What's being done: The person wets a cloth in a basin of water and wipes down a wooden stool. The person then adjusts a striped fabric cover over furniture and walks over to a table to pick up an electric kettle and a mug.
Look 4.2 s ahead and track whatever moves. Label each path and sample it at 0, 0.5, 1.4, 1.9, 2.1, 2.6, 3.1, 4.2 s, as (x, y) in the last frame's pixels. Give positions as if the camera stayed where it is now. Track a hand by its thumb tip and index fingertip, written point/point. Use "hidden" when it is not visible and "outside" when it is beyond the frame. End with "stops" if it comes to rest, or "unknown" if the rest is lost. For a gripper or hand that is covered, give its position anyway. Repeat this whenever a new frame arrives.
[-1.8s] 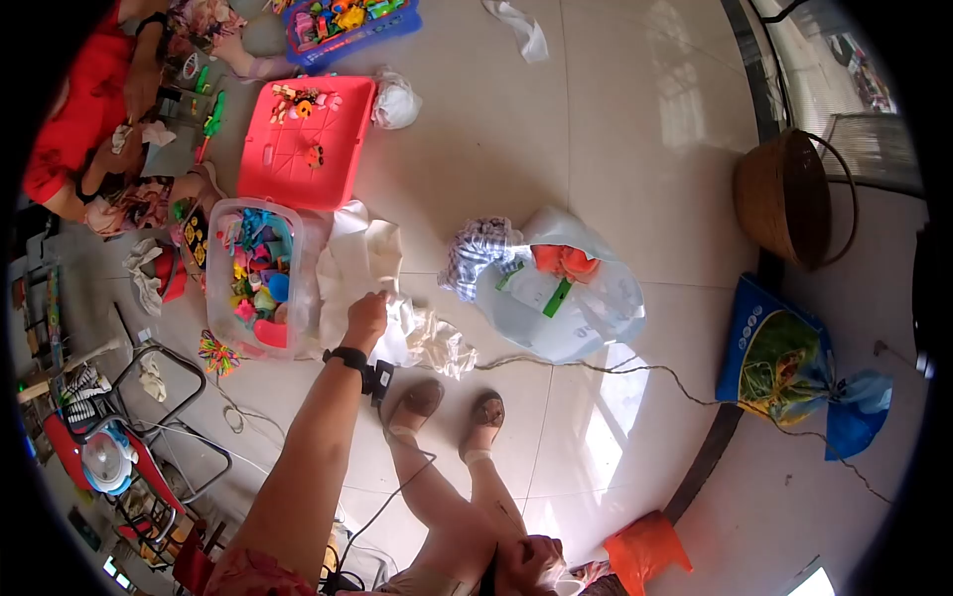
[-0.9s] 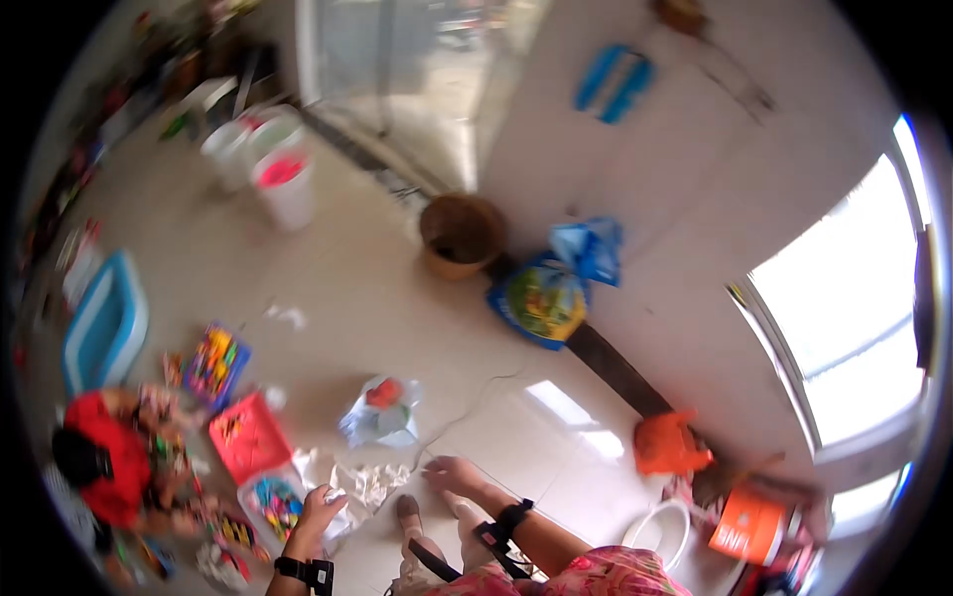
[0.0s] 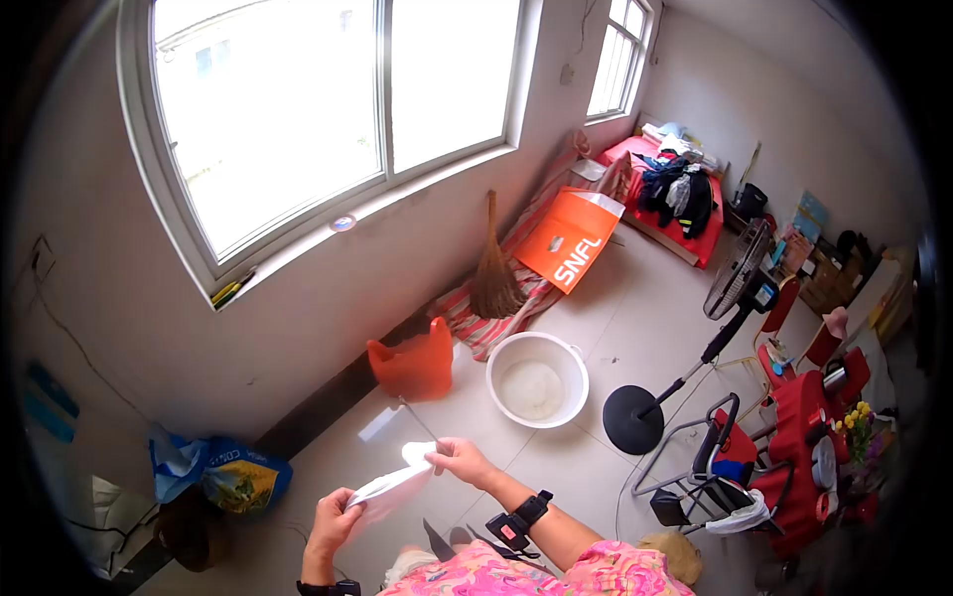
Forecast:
white cloth: (399, 480) (484, 310) (562, 277) (573, 315) (560, 348) (540, 372) (549, 385) (518, 399)
white cloth: (362, 510) (441, 334) (543, 282) (507, 302) (474, 306) (482, 362) (476, 356) (476, 349)
thin metal knife: (421, 423) (520, 298) (570, 263) (594, 301) (577, 337) (552, 374) (532, 385) hidden
left hand: (363, 507)/(363, 504) (435, 344)/(431, 344) (544, 287)/(548, 279) (502, 299)/(498, 304) (481, 297)/(473, 306) (481, 359)/(480, 358) (475, 363)/(481, 356) (474, 354)/(478, 348)
right hand: (426, 457)/(425, 460) (508, 312)/(502, 309) (565, 275)/(568, 278) (588, 309)/(590, 311) (571, 347)/(575, 347) (547, 377)/(555, 382) (537, 391)/(537, 392) (512, 395)/(511, 400)

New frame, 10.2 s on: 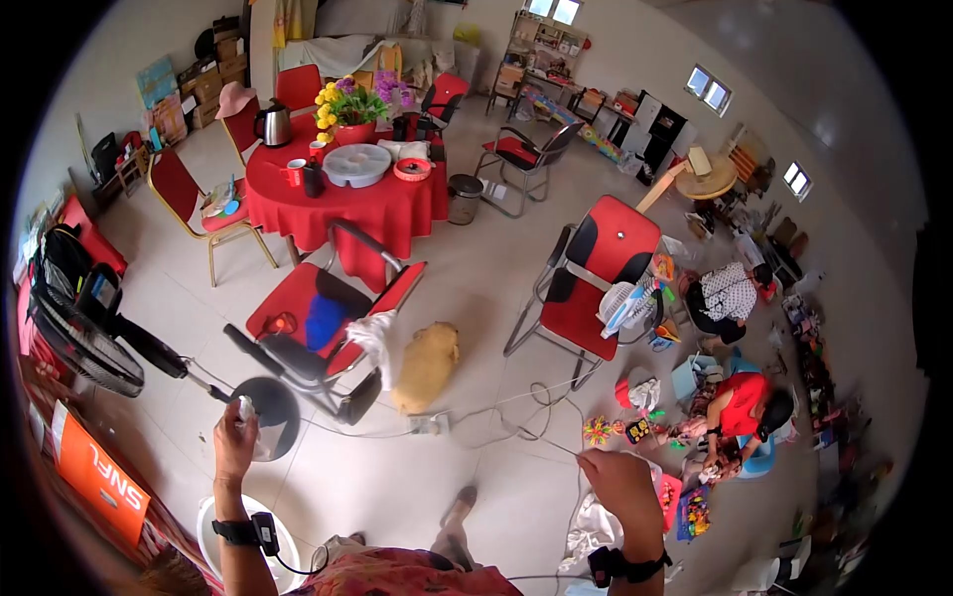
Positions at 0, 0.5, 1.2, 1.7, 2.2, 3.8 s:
white cloth: (250, 419) (408, 322) (453, 216) (456, 163) (475, 138) (605, 122)
thin metal knife: (554, 444) (635, 396) (586, 231) (568, 224) hidden (641, 188)
left hand: (252, 418)/(241, 403) (414, 335)/(398, 319) (457, 217)/(448, 209) (460, 163)/(454, 161) (478, 133)/(473, 136) (606, 123)/(606, 122)
right hand: (583, 465)/(586, 461) (650, 418)/(643, 417) (590, 241)/(586, 246) (572, 231)/(570, 240) (578, 211)/(577, 217) (639, 188)/(637, 191)

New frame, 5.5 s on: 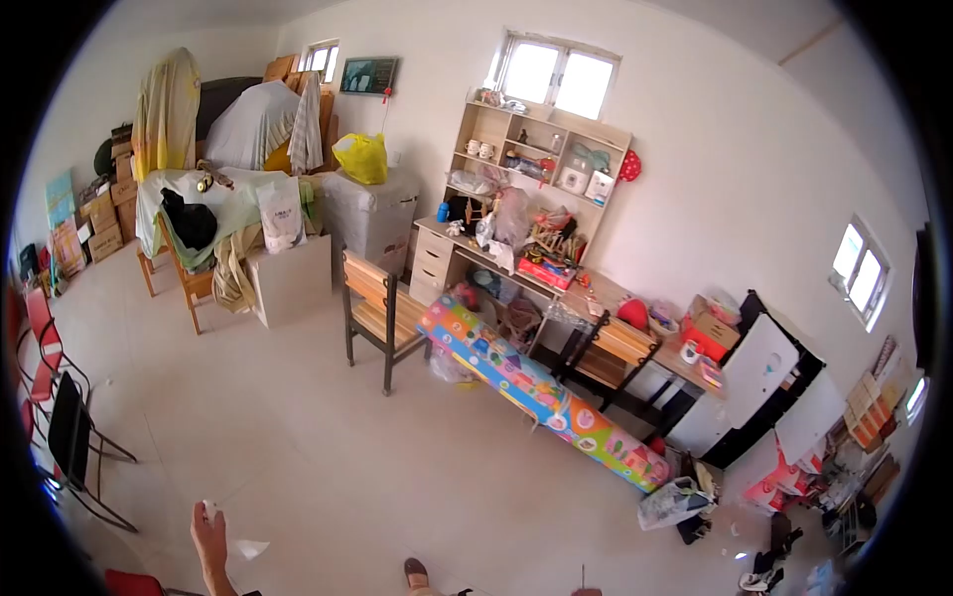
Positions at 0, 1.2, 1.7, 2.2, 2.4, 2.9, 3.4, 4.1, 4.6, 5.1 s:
white cloth: hidden (233, 283) (297, 227) (337, 233) (353, 246) (376, 277) (398, 305) (389, 280) hidden hidden
thin metal knife: hidden (374, 265) (383, 274) (393, 283) (391, 285) (367, 286) (362, 284) (329, 276) (289, 248) (250, 228)
wooden chair with black frame: (387, 317) (390, 297) (386, 311) (387, 310) (388, 309) (386, 331) (380, 335) (373, 319) (355, 308) (319, 316)

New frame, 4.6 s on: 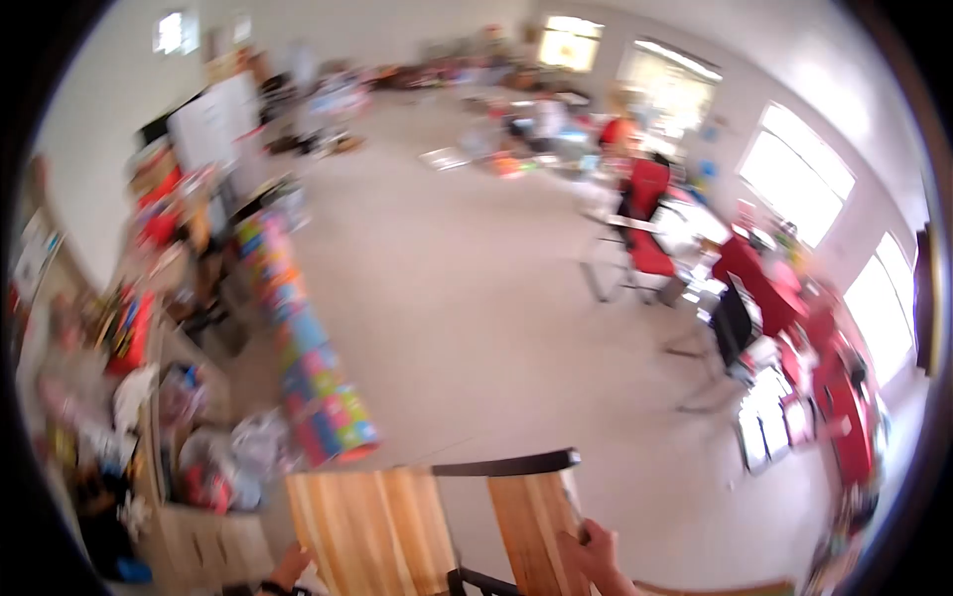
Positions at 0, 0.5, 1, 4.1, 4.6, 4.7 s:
thin metal knife: (572, 507) (680, 528) (706, 489) hidden hidden hidden
wooden chair with black frame: (395, 529) (515, 493) (607, 417) hidden (850, 451) (848, 443)
left hand: (310, 551)/(314, 546) (392, 491)/(391, 490) (515, 407)/(507, 410) unknown
right hand: (565, 531)/(580, 536) (672, 549)/(676, 550) (702, 504)/(702, 512) unknown

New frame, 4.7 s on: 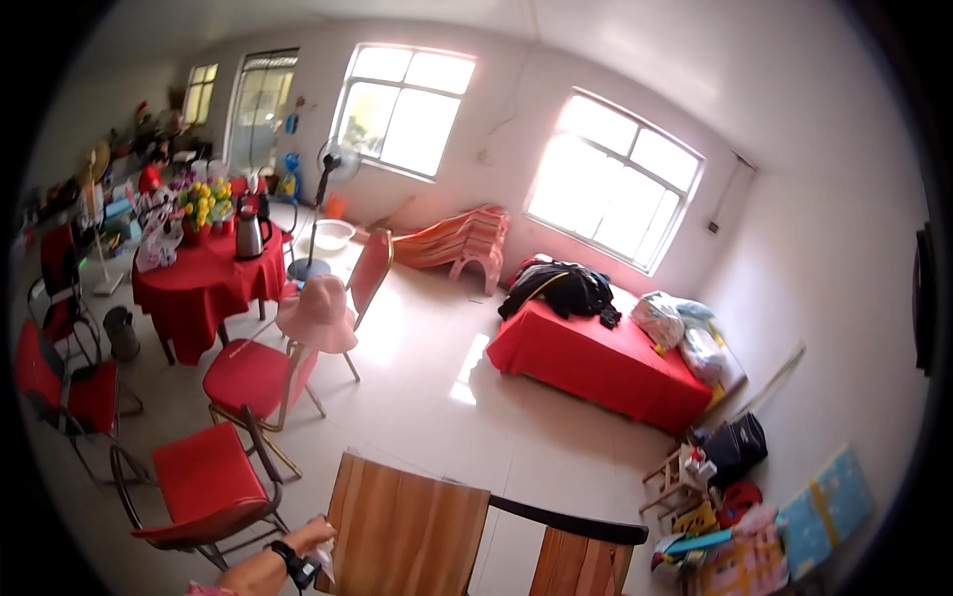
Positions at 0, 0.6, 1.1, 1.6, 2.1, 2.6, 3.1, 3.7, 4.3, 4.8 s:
white cloth: (323, 562) (387, 446) (411, 365) (425, 308) (417, 274) (402, 238) (381, 215) (361, 195) (353, 194) (346, 200)
thin metal knife: hidden hidden (564, 282) (536, 250) (499, 212) (465, 193) (442, 174) (424, 169) (408, 157) (386, 155)
wooden chair with black frame: (424, 533) (471, 391) (472, 306) (467, 264) (443, 232) (420, 209) (398, 188) (380, 178) (370, 174) (357, 178)
left hand: (332, 535)/(326, 527) (395, 421)/(382, 420) (411, 347)/(401, 350) (422, 293)/(414, 297) (409, 263)/(402, 266) (394, 230)/(390, 234) (373, 208)/(369, 210) (357, 190)/(354, 193) (348, 190)/(347, 193) (341, 197)/(339, 200)
right hand: outside (599, 404)/(604, 409) (565, 294)/(571, 295) (537, 256)/(539, 256) (501, 216)/(506, 218) (466, 197)/(467, 197) (441, 177)/(441, 177) (423, 172)/(424, 172) (406, 159)/(407, 159) (387, 158)/(388, 157)

